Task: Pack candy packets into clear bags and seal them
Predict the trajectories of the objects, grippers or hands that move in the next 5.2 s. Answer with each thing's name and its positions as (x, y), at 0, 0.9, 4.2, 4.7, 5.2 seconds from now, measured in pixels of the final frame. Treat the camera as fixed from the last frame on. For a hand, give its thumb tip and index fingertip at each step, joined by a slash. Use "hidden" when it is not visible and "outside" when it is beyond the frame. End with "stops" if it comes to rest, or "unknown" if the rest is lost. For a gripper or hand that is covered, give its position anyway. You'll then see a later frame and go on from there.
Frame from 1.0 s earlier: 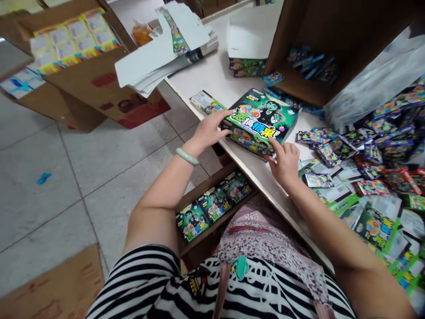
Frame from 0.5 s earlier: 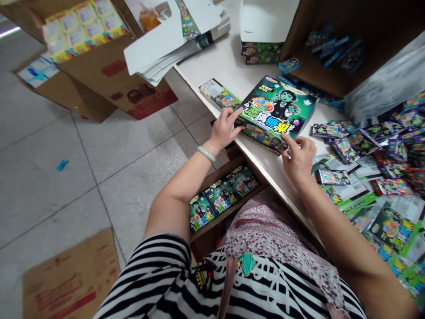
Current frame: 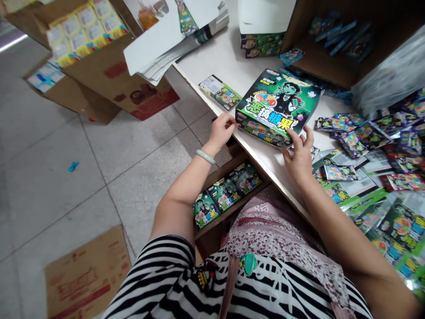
right hand: (283, 149)/(285, 132) (288, 148)/(290, 130) outside outside outside

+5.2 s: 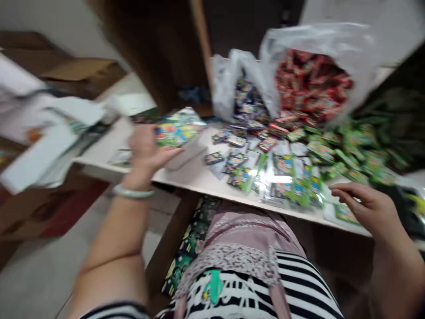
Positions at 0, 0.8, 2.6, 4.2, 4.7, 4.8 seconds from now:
green printed candy display box: hidden (194, 139) (201, 158) hidden (194, 211) (194, 211)
open display box with white interior: (135, 105) (135, 105) (135, 105) (135, 105) (135, 105) (133, 94)
right hand: (335, 193)/(331, 191) (173, 139)/(173, 127) (203, 156)/(203, 149) (183, 197)/(175, 192) (183, 203)/(174, 198) (181, 206)/(174, 199)

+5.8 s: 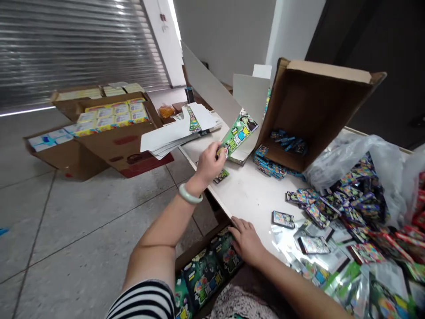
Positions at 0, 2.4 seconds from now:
open display box with white interior: (227, 124) (253, 154)
left hand: (225, 153)/(226, 149) (296, 150)/(284, 128)

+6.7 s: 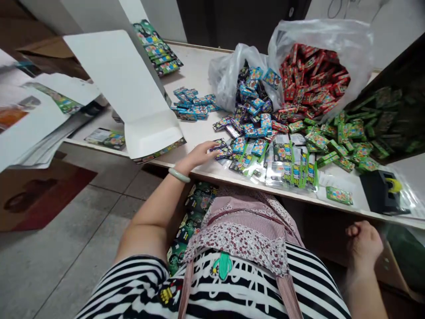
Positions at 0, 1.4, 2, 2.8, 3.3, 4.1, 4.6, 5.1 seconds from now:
clear bag with green and black print: hidden (279, 164) (286, 160) (280, 155) (286, 148) (278, 151) (264, 162) (268, 174)
left hand: (224, 152)/(223, 146) (269, 170)/(269, 164) (281, 183)/(281, 167) (274, 146)/(276, 147) (268, 154)/(270, 145) (267, 163)/(265, 161) (255, 153)/(255, 146) (258, 163)/(259, 156)
right hand: (367, 219)/(355, 227) (280, 149)/(285, 142) (284, 147)/(295, 139) (298, 139)/(295, 133) (284, 149)/(278, 153) (284, 152)/(288, 157) (270, 175)/(270, 173) (279, 167)/(283, 157)

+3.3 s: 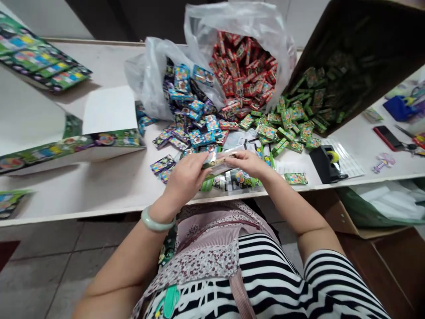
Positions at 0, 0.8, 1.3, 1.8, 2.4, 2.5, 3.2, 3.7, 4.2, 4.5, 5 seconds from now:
clear bag with green and black print: (220, 161) (215, 165) (206, 180) (209, 197) (202, 199) (200, 199) (200, 202) (208, 199) (218, 194) (221, 195) (205, 199)
left hand: (210, 168)/(210, 156) (210, 180)/(211, 175) (197, 170)/(198, 160) (199, 184)/(201, 174) (197, 176)/(195, 168) (198, 178)/(197, 171) (199, 187)/(197, 185) (196, 179)/(192, 177) (205, 176)/(200, 174) (208, 175)/(204, 173) (205, 178)/(205, 180)
right hand: (221, 162)/(220, 164) (225, 162)/(234, 163) (218, 191)/(221, 185) (225, 179)/(228, 166) (218, 173)/(219, 163) (216, 175)/(217, 171) (214, 184)/(215, 183) (228, 176)/(224, 168) (285, 161)/(285, 162) (289, 157)/(294, 161) (202, 176)/(212, 176)

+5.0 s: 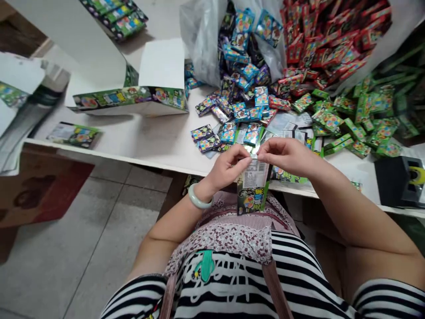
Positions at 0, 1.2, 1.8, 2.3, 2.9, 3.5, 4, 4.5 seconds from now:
clear bag with green and black print: (253, 184) (248, 145) (256, 156) (256, 157) (247, 158) (261, 158) (256, 157) (253, 166)
small green candy packet: hidden hidden (350, 148) (322, 145) (276, 149) (300, 154) (293, 159) (290, 170)
left hand: (252, 160)/(249, 162) (227, 140)/(218, 133) (240, 165)/(231, 145) (233, 161)/(229, 148) (272, 154)/(271, 145) (265, 172)/(267, 141) (252, 174)/(259, 140) (248, 181)/(259, 147)
right hand: (253, 157)/(259, 160) (335, 145)/(360, 134) (344, 151)/(366, 139) (329, 151)/(329, 142) (269, 168)/(270, 155) (292, 164)/(299, 144) (289, 174)/(286, 153) (291, 183)/(280, 167)

